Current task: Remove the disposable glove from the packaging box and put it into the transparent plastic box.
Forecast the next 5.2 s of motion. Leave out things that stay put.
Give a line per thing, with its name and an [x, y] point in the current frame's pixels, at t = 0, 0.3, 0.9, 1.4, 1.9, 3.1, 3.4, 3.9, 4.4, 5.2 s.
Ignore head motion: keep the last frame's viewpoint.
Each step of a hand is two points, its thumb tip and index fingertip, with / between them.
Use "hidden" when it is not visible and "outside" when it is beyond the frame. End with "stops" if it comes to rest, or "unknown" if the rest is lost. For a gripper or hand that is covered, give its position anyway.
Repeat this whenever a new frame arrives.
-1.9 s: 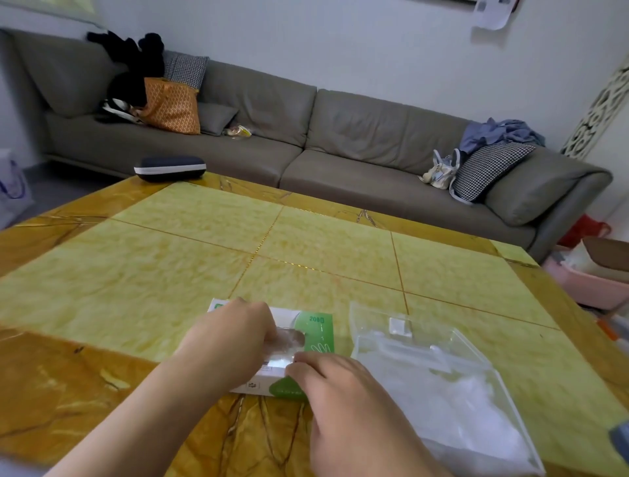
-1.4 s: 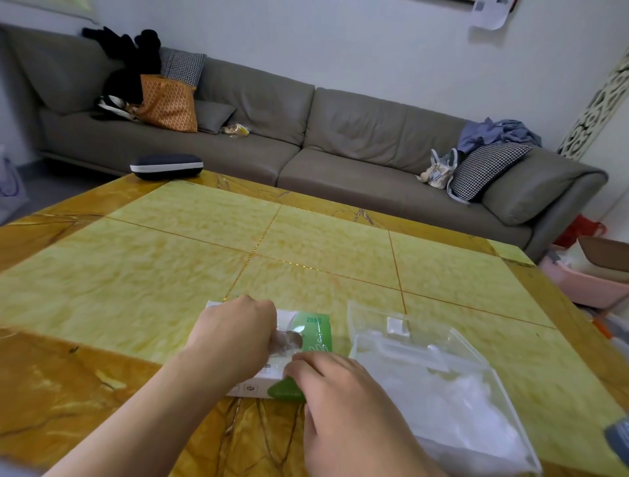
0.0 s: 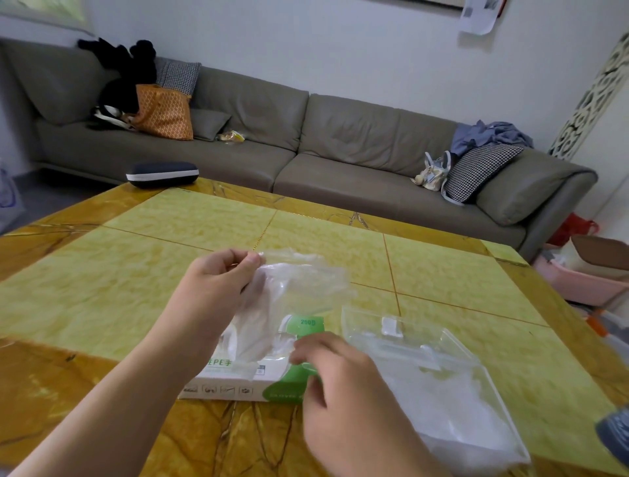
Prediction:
clear disposable glove: [280, 305] [297, 322] [322, 324] [350, 376] [354, 372] [356, 378] [358, 366] [439, 382] [438, 401] [424, 406]
clear disposable glove: [255, 329] [273, 346] [238, 367] [253, 356] stops
left hand: [257, 255]/[271, 268] [290, 277]/[292, 291] [249, 320]/[272, 314] [319, 264]/[353, 323] [325, 294]/[335, 317] [314, 286]/[327, 290] [324, 293]/[327, 283] [451, 338]/[470, 345] [423, 427]/[413, 393] [427, 436]/[410, 411]
right hand: [314, 369]/[286, 348] [334, 321]/[348, 279] [400, 303]/[395, 313] [396, 313]/[395, 335] [397, 311]/[391, 339] [391, 313]/[391, 353] [409, 320]/[400, 336] [468, 344]/[459, 367] [462, 367]/[478, 396] [448, 415]/[453, 411]

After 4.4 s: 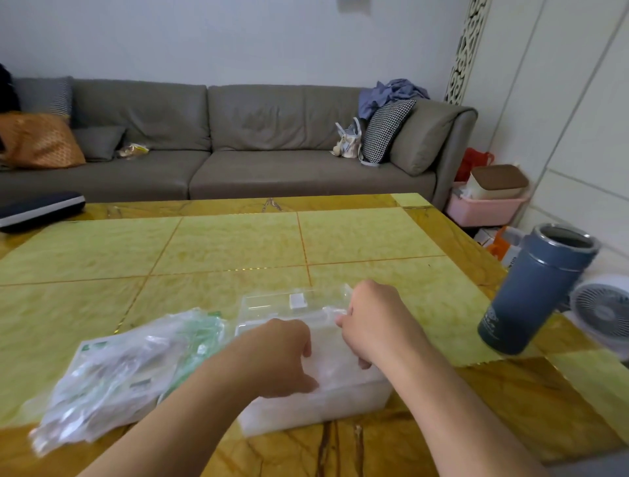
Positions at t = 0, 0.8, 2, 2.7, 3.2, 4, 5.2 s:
clear disposable glove: [329, 354] [312, 363] [304, 358] hidden hidden hidden hidden
clear disposable glove: [133, 374] [133, 374] [133, 374] [85, 381] [125, 329] [237, 366] [288, 358]
left hand: [315, 382]/[308, 354] [319, 389]/[308, 371] [296, 371]/[285, 394] [201, 356]/[195, 342] [120, 281]/[151, 283] [192, 302]/[201, 319] [248, 334]/[249, 339]
right hand: [348, 316]/[361, 337] [331, 364]/[330, 359] [315, 379]/[317, 353] [319, 358]/[302, 355] [272, 369]/[274, 375] [240, 291]/[257, 305] [321, 296]/[324, 299]

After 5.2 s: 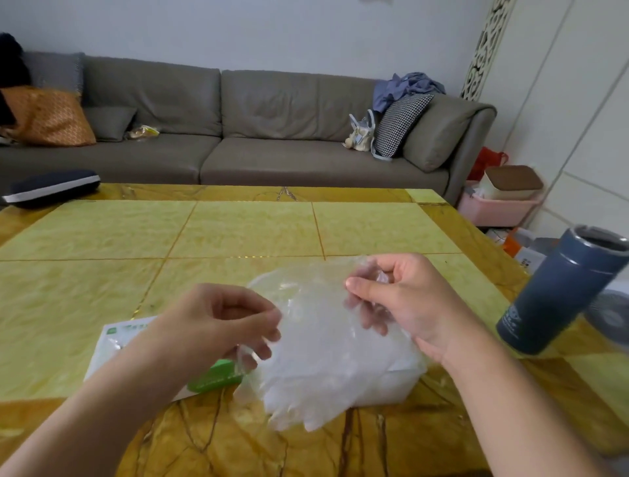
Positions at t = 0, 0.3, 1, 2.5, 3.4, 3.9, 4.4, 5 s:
clear disposable glove: [319, 344] [322, 319] [354, 341] [355, 343] [347, 353] [340, 352] hidden hidden
left hand: [281, 318]/[281, 323] [254, 292]/[249, 295] [348, 351]/[332, 328] [330, 372]/[327, 345] [316, 348]/[329, 340] [325, 370]/[316, 350] [303, 363]/[324, 343] [155, 347]/[149, 363]
right hand: [350, 285]/[353, 288] [366, 286]/[371, 291] [376, 314]/[381, 319] [385, 297]/[378, 289] [357, 366]/[354, 366] [352, 380]/[339, 327] [353, 350]/[343, 345] [227, 375]/[198, 356]

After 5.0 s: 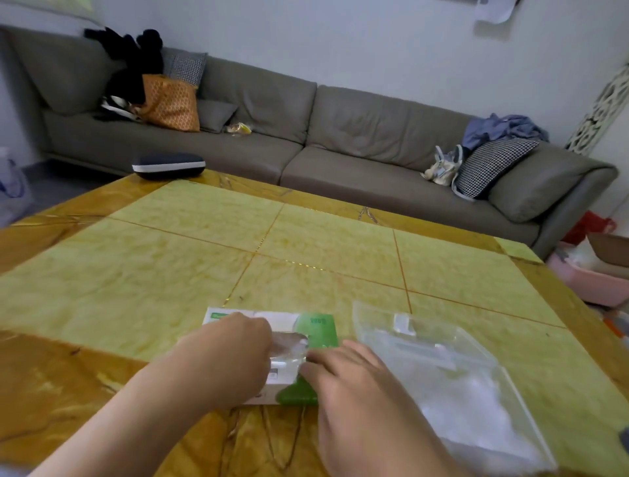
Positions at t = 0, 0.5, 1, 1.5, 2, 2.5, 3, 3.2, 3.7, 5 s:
clear disposable glove: hidden [286, 346] [279, 322] [304, 298] [344, 366] [381, 366] [371, 349] [376, 346] [409, 361] [457, 405]
left hand: [256, 347]/[250, 361] [262, 332]/[248, 356] [284, 284]/[288, 279] [270, 248]/[282, 248] [324, 271]/[338, 285] [339, 297]/[357, 315] [364, 316]/[366, 333] [362, 309]/[362, 329] [374, 314]/[363, 334] [439, 434]/[437, 379]
right hand: [328, 402]/[295, 369] [318, 393]/[289, 357] [317, 395]/[293, 359] [350, 348]/[352, 317] [385, 319]/[388, 328] [405, 318]/[399, 333] [416, 333]/[409, 320] [426, 356]/[418, 326] [477, 312]/[458, 335] [522, 394]/[502, 390]

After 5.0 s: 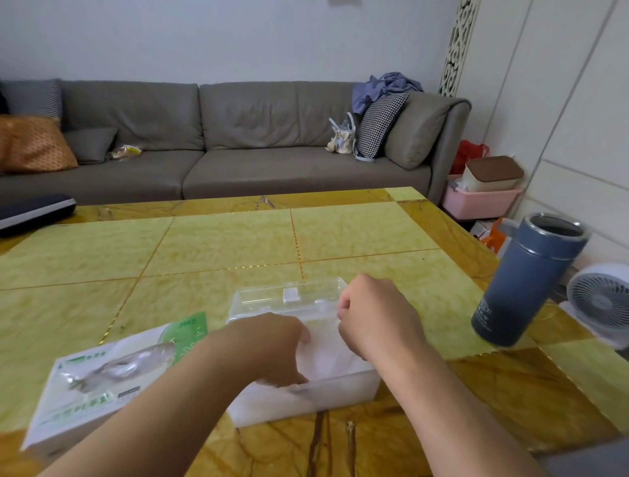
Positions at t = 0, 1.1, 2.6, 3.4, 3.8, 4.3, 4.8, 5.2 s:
clear disposable glove: [322, 349] [312, 357] hidden hidden hidden hidden hidden hidden
clear disposable glove: hidden hidden [142, 352] [116, 318] [110, 308] [191, 391] [214, 381] [229, 364]
left hand: [309, 380]/[313, 333] [296, 374]/[305, 367] [122, 338]/[123, 350] [76, 282]/[105, 308] [53, 264]/[109, 297] [165, 312]/[185, 332] [151, 295]/[185, 336] [184, 333]/[191, 343]
right hand: [368, 319]/[352, 322] [308, 382]/[308, 360] [171, 396]/[142, 365] [173, 404]/[151, 380] [153, 366]/[148, 368] [233, 286]/[231, 306] [236, 294]/[245, 307] [260, 275]/[264, 306]

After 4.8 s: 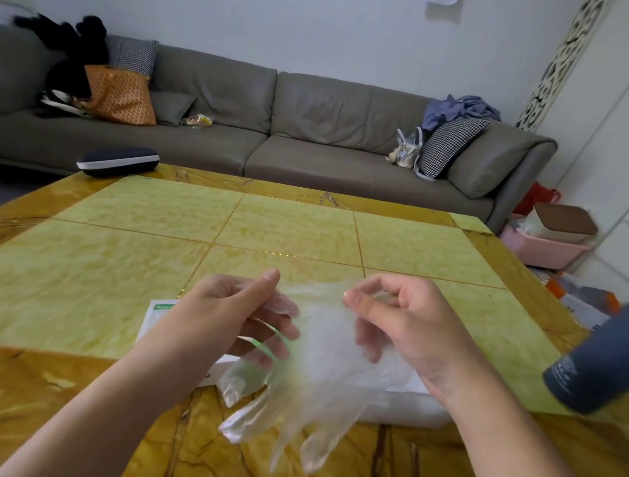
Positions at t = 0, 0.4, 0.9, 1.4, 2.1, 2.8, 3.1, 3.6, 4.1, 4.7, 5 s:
clear disposable glove: [319, 369] [332, 356] [364, 354] [393, 358] [398, 364] [381, 369] [385, 375] [370, 364] [372, 361] [376, 355] hidden
left hand: [278, 271]/[295, 317] [298, 314]/[299, 326] [305, 303]/[296, 324] [399, 324]/[404, 325] [375, 395]/[380, 352] [378, 393]/[384, 348] [366, 389]/[368, 361] [333, 364]/[363, 337] [350, 359]/[345, 369] [345, 337]/[353, 353] [221, 298]/[228, 303]
right hand: [350, 289]/[351, 304] [373, 276]/[367, 308] [427, 293]/[416, 314] [436, 315]/[458, 347] [430, 324]/[450, 339] [407, 388]/[400, 355] [392, 397]/[383, 351] [390, 391]/[393, 379] [381, 387]/[387, 371] [396, 347]/[392, 352] [314, 328]/[297, 301]

